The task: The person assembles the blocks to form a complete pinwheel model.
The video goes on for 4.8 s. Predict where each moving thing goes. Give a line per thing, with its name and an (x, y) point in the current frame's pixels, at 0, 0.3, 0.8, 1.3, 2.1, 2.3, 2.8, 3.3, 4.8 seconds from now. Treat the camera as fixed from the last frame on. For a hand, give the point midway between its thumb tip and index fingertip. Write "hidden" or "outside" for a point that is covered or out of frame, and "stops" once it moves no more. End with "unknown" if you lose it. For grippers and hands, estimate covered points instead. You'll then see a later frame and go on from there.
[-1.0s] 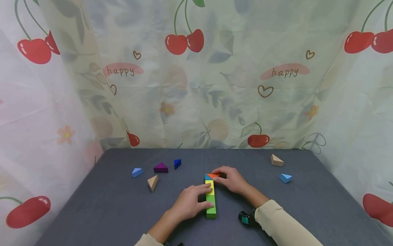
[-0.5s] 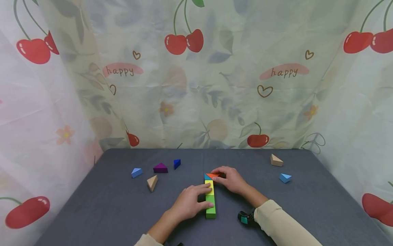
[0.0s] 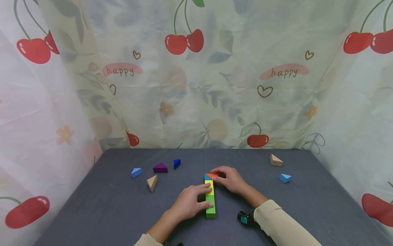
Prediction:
right hand: (211, 173) (208, 171) (204, 173) (204, 171) (207, 170) (210, 169) (225, 169) (242, 169) (278, 172)

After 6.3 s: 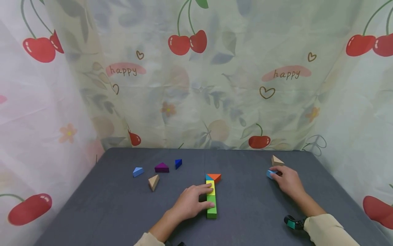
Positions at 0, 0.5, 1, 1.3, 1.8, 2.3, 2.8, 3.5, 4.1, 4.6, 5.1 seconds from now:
light blue triangular block: (270, 174) (254, 168) (240, 166) (234, 165) (223, 166) (214, 169) (211, 170) stops
right hand: (267, 171) (252, 166) (238, 163) (233, 163) (222, 163) (213, 166) (210, 168) (208, 169) (208, 170) (207, 170) (210, 167)

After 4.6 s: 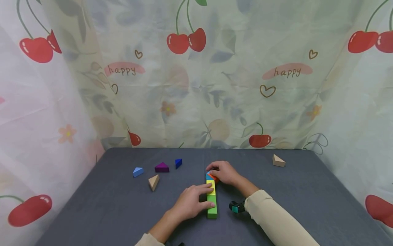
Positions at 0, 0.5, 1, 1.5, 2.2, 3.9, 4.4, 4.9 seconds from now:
natural wood triangular block: (278, 161) (278, 161) (278, 161) (278, 161) (278, 161) (275, 159) (273, 161) (270, 164)
right hand: (208, 169) (210, 167) (218, 162) (232, 158) (258, 159) (272, 160) (271, 160) (270, 162)

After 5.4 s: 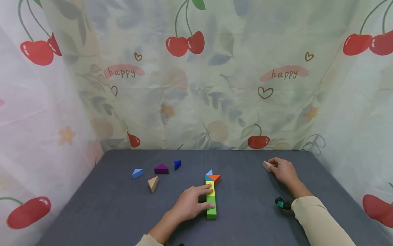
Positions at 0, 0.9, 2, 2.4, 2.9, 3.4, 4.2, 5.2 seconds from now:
natural wood triangular block: (267, 165) (267, 166) (266, 164) (266, 164) (262, 159) (250, 151) (228, 151) (211, 158)
right hand: (266, 163) (267, 162) (261, 161) (262, 162) (258, 158) (246, 151) (226, 151) (209, 158)

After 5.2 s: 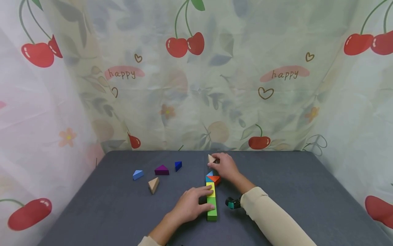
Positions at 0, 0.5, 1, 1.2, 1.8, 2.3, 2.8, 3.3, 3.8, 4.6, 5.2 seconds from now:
natural wood triangular block: (211, 159) (208, 163) (208, 164) (208, 164) (208, 165) (208, 167) stops
right hand: (210, 158) (207, 162) (207, 161) (208, 161) (207, 163) (207, 165) (208, 166) stops

